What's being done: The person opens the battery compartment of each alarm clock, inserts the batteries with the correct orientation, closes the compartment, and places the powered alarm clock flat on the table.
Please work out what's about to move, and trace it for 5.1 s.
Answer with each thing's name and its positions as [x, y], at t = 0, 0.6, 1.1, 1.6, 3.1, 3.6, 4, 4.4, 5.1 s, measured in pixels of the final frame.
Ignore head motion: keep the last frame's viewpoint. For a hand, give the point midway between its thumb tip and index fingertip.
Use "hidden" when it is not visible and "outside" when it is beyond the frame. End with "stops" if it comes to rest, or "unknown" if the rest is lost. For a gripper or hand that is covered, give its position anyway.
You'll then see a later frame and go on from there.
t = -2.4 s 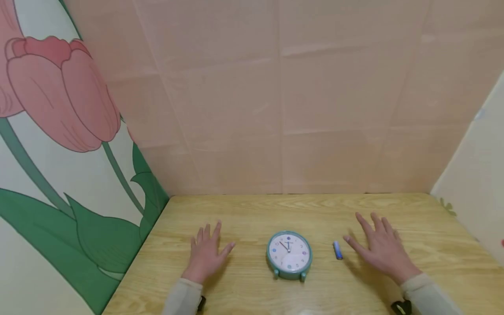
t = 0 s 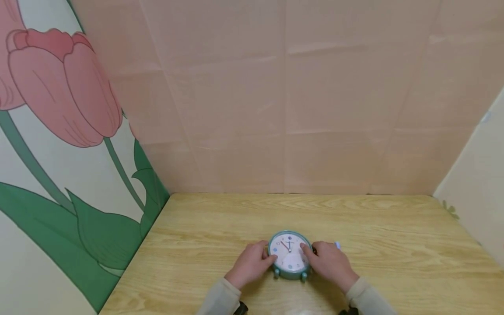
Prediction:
left hand: [284, 253] [286, 257] [287, 258] [293, 253] [294, 234] [293, 232] [296, 235] [291, 234] [286, 232]
right hand: [316, 253] [316, 239] [316, 235] [314, 232] [305, 230] [303, 232] [303, 234] [307, 244] [304, 249]

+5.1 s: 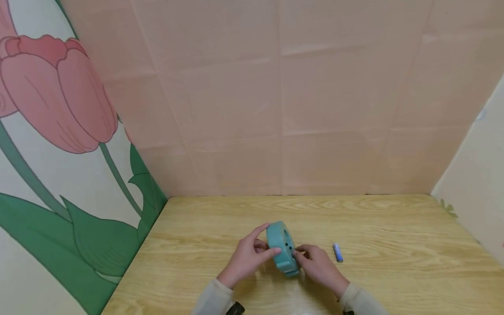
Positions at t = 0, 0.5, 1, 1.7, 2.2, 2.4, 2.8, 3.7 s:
teal round alarm clock: [283, 249] [282, 248] [285, 250] [287, 255] stops
left hand: [284, 235] [279, 239] [279, 245] [279, 247] [282, 255] stops
right hand: [303, 251] [305, 251] [311, 250] [314, 253] [314, 255] [315, 256] [314, 256] [298, 263]

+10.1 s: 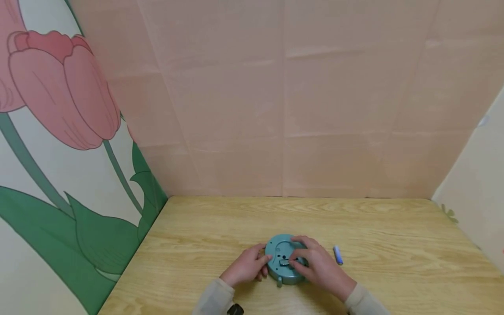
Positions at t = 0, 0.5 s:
teal battery compartment cover: [288, 262] [299, 255]
right hand: [299, 264] [309, 259]

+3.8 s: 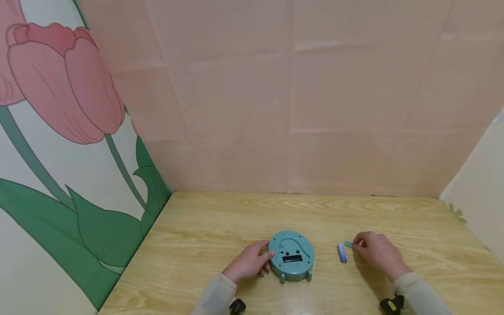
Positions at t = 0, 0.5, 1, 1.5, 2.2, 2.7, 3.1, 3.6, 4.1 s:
blue AA battery: [342, 253] [342, 253] [342, 253] [337, 256] [332, 254] [321, 248] [310, 246] [301, 250] [295, 253]
right hand: [364, 247] [351, 247] [347, 247] [344, 251] [336, 250] [325, 244] [314, 245] [306, 251] [299, 255]

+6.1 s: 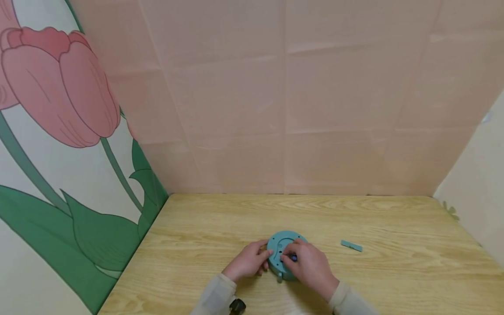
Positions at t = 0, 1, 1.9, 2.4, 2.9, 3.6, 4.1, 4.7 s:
right hand: [291, 260] [301, 246] stops

